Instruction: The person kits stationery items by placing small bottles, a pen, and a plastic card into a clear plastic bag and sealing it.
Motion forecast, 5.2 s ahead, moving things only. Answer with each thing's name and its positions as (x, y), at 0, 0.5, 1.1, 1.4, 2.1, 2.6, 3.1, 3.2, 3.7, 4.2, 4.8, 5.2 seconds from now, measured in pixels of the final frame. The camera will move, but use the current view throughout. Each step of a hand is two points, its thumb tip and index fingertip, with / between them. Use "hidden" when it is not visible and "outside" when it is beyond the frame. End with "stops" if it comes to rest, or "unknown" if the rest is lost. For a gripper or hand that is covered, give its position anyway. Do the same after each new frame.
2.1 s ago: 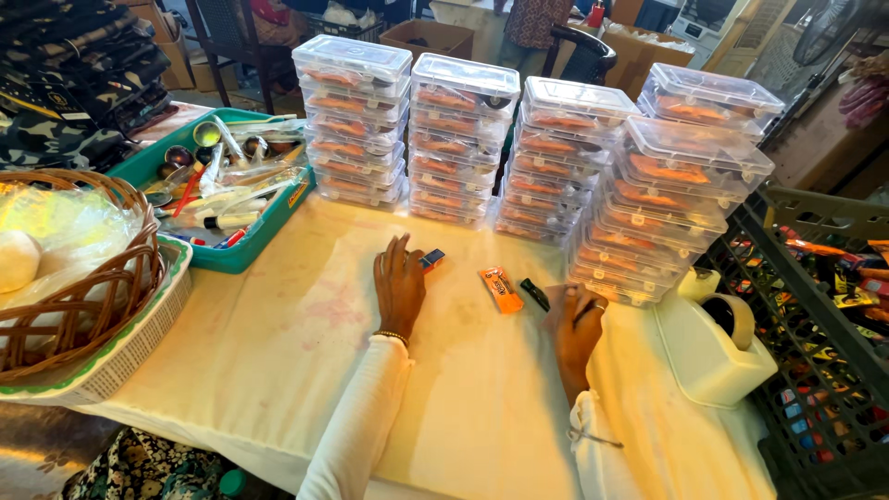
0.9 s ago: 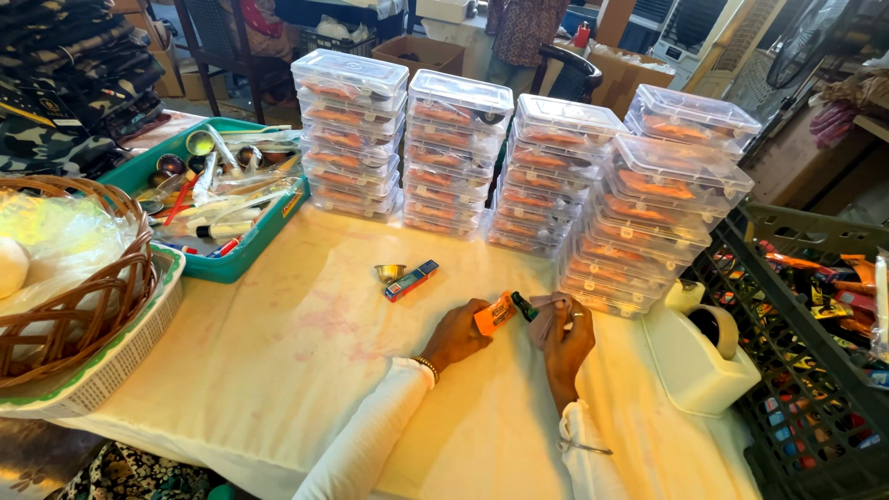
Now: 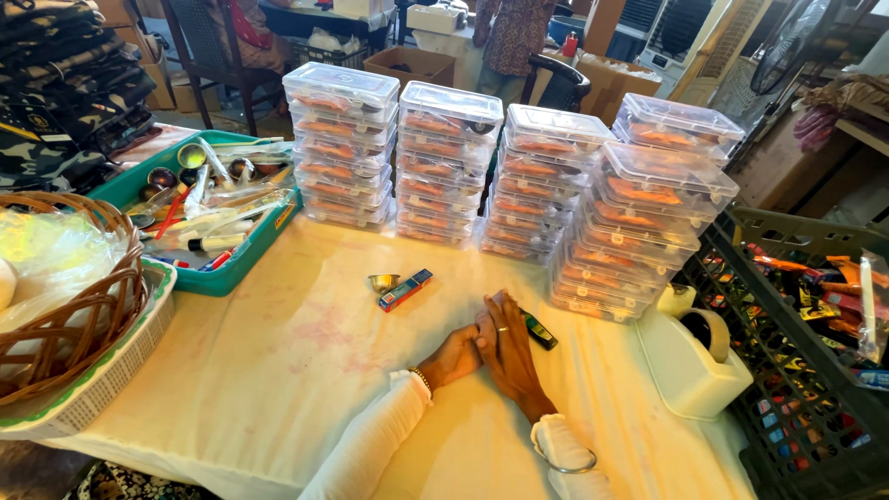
orange sachet: hidden hidden (468, 324) (477, 330) (471, 302) (472, 292) (475, 288) (478, 289) (495, 332) hidden hidden hidden
brown wiping cloth: (489, 318) (481, 317) (482, 299) (492, 297) (474, 307) (466, 312) (473, 304) (470, 307) (535, 308) (475, 304) stops
left hand: (480, 334)/(494, 329) (461, 304)/(498, 315) (439, 295)/(487, 295) (448, 298)/(493, 303) (444, 299)/(483, 299) (444, 299)/(483, 298) (446, 294)/(484, 298) (452, 296)/(484, 300) (492, 332)/(502, 319) (467, 323)/(461, 291) (454, 296)/(477, 294) (443, 297)/(484, 301)
right hand: (481, 336)/(491, 298) (487, 329)/(487, 304) (483, 333)/(482, 305) (490, 323)/(494, 295) (475, 340)/(481, 304) (473, 340)/(474, 305) (469, 342)/(470, 307) (467, 342)/(468, 306) (540, 311)/(540, 298) (477, 339)/(480, 307) (474, 342)/(480, 308) (467, 348)/(480, 318)

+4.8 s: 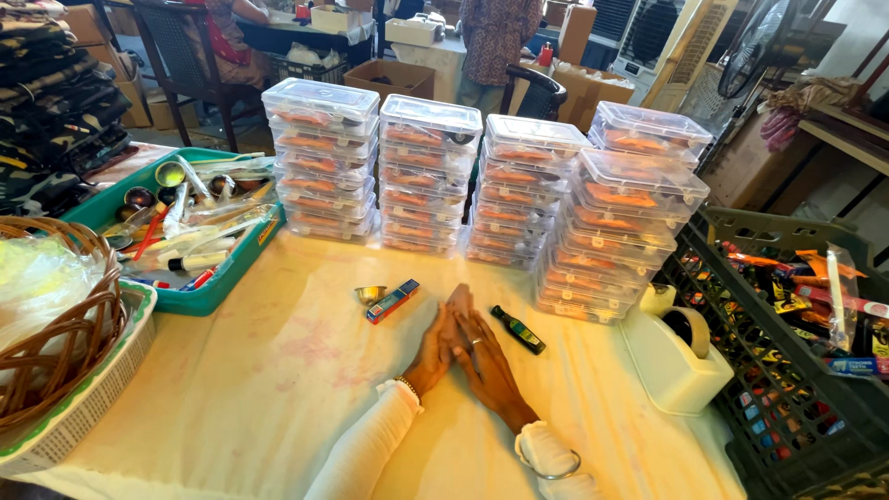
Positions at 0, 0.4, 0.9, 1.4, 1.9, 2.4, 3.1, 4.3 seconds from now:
orange sachet: hidden hidden (468, 338) (464, 339) (462, 340) (464, 318) (424, 309) (460, 296)
brown wiping cloth: (458, 306) (457, 311) (484, 305) (476, 307) (473, 307) (488, 333) (481, 334) (456, 330)
left hand: (437, 304)/(460, 300) (426, 305)/(467, 307) (434, 306)/(483, 312) (430, 306)/(480, 315) (439, 308)/(478, 312) (426, 301)/(470, 302) (404, 298)/(422, 290) (424, 303)/(464, 303)
right hand: (458, 349)/(463, 315) (451, 356)/(464, 325) (482, 332)/(493, 306) (480, 331)/(476, 304) (469, 337)/(471, 306) (484, 333)/(487, 314) (513, 322)/(510, 324) (464, 357)/(447, 323)

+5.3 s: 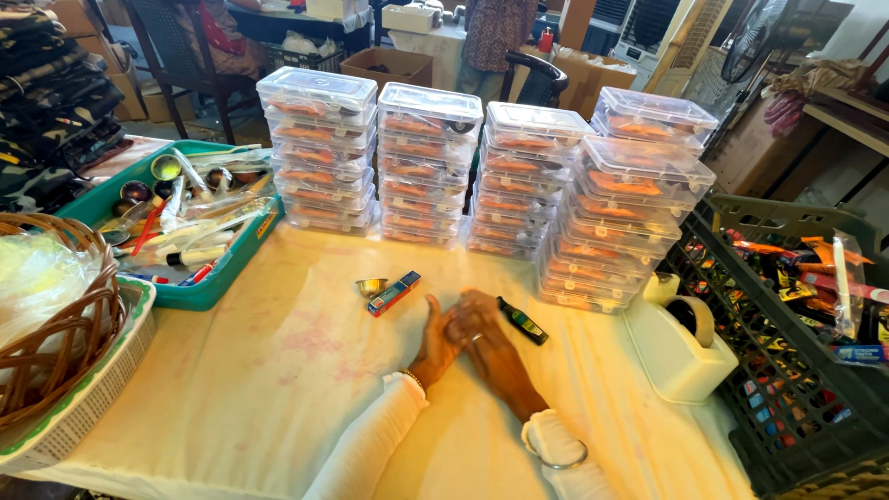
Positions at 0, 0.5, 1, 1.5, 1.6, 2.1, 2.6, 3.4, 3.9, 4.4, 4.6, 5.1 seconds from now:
orange sachet: (471, 328) (476, 349) (472, 322) (468, 296) (467, 291) (466, 324) (470, 341) (461, 342) (476, 345) (476, 297) (463, 342) (466, 346)
brown wiping cloth: (465, 310) (484, 317) (470, 311) (467, 314) (458, 316) (476, 308) (477, 313) (468, 317) (487, 314) (460, 307) (473, 309) (477, 316)
left hand: (432, 298)/(475, 308) (450, 303)/(493, 326) (443, 299)/(482, 304) (427, 294)/(478, 305) (423, 292)/(471, 299) (444, 298)/(471, 297) (473, 320)/(480, 307) (458, 316)/(461, 297) (472, 332)/(475, 305) (435, 301)/(469, 300) (438, 300)/(466, 321) (457, 307)/(483, 310)
right hand: (466, 340)/(460, 315) (488, 322)/(485, 304) (465, 332)/(469, 303) (469, 333)/(471, 301) (457, 343)/(454, 310) (479, 327)/(477, 300) (483, 325)/(486, 292) (478, 329)/(487, 296) (497, 321)/(501, 290) (458, 344)/(459, 308) (471, 332)/(478, 298) (471, 327)/(483, 298)

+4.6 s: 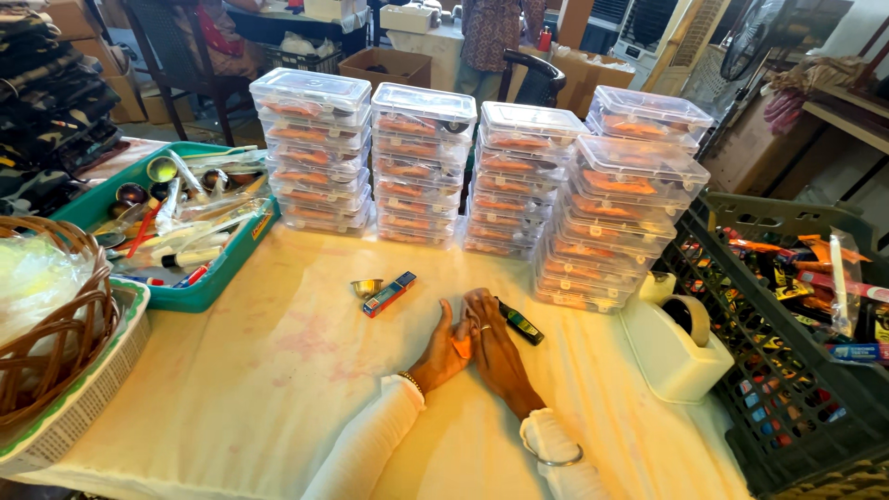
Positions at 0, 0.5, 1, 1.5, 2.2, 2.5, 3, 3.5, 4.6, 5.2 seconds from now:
orange sachet: (461, 343) (464, 347) (471, 298) (472, 302) (475, 302) (460, 317) (456, 317) (464, 307) (473, 304) (477, 298)
brown wiping cloth: (471, 310) (475, 317) (458, 316) (455, 325) (459, 330) (474, 318) (467, 318) (459, 335) (461, 331) (460, 324)
left hand: (436, 301)/(464, 322) (455, 308)/(482, 310) (432, 303)/(467, 316) (422, 300)/(472, 305) (426, 299)/(474, 306) (422, 299)/(469, 300) (426, 300)/(466, 297) (433, 299)/(467, 294) (445, 302)/(474, 302) (435, 301)/(468, 310)
right hand: (468, 333)/(475, 298) (468, 328)/(481, 299) (450, 346)/(458, 316) (451, 349)/(458, 312) (473, 345)/(459, 313) (479, 336)/(475, 303) (478, 341)/(471, 303) (469, 356)/(457, 317) (469, 350)/(456, 312) (461, 346)/(455, 310)

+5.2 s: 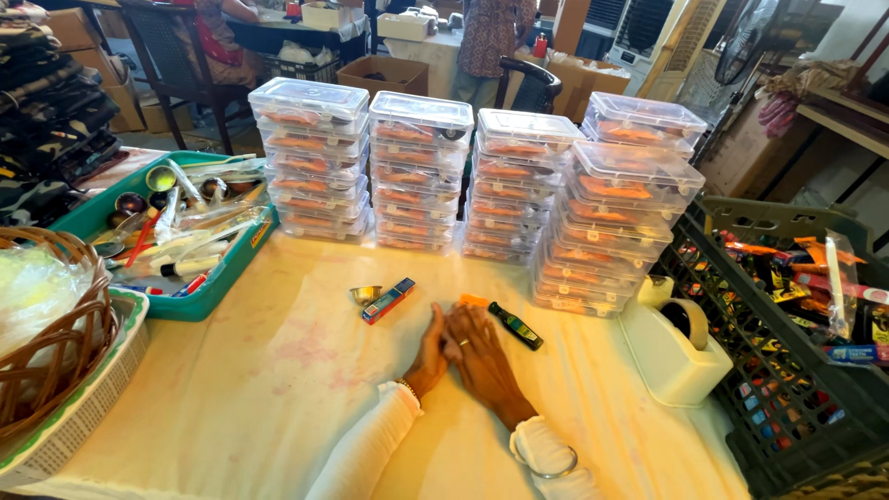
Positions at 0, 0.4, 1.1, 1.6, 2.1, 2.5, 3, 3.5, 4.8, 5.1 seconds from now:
orange sachet: (472, 304) (471, 351) (460, 299) (479, 311) (483, 330) (481, 317) hidden hidden (443, 299) (453, 298)
brown wiping cloth: (456, 331) (495, 323) (453, 324) (490, 319) (502, 325) (488, 335) (487, 330) (451, 315) (442, 324) (465, 322)
left hand: (430, 308)/(464, 317) (478, 339)/(490, 327) (452, 329)/(451, 299) (470, 332)/(471, 312) (477, 337)/(482, 321) (471, 340)/(468, 310) (475, 331)/(487, 325) (440, 309)/(475, 308) (403, 302)/(458, 302) (437, 305)/(472, 305)
right hand: (457, 353)/(451, 317) (495, 327)/(501, 306) (453, 345)/(463, 306) (483, 332)/(493, 304) (502, 321)/(510, 302) (494, 326)/(493, 313) (484, 328)/(501, 298) (458, 342)/(466, 307) (457, 342)/(453, 310) (477, 329)/(481, 299)

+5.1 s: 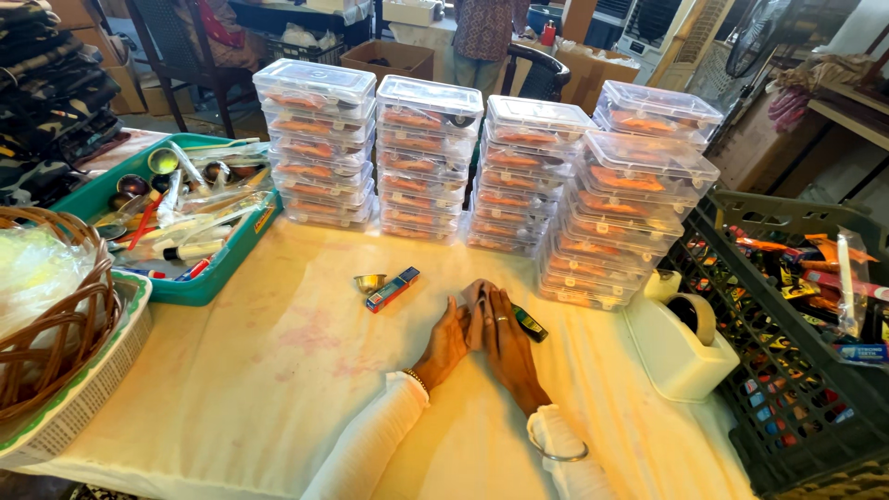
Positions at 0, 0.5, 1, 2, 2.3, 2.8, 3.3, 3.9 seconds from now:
orange sachet: (463, 288) (476, 288) (471, 284) (467, 352) hidden hidden hidden (481, 358)
brown wiping cloth: (475, 312) (472, 318) (461, 321) (473, 317) (460, 309) (468, 327) (454, 315) (495, 319)
left hand: (446, 295)/(480, 296) (468, 317)/(478, 302) (456, 312)/(462, 287) (445, 303)/(491, 310) (421, 300)/(473, 297) (445, 301)/(487, 307) (424, 297)/(472, 298) (507, 358)/(502, 352)
right hand: (487, 320)/(491, 290) (487, 321)/(489, 292) (477, 330)/(476, 301) (486, 319)/(487, 297) (477, 325)/(476, 303) (483, 319)/(482, 304) (464, 336)/(463, 313) (506, 315)/(507, 318)

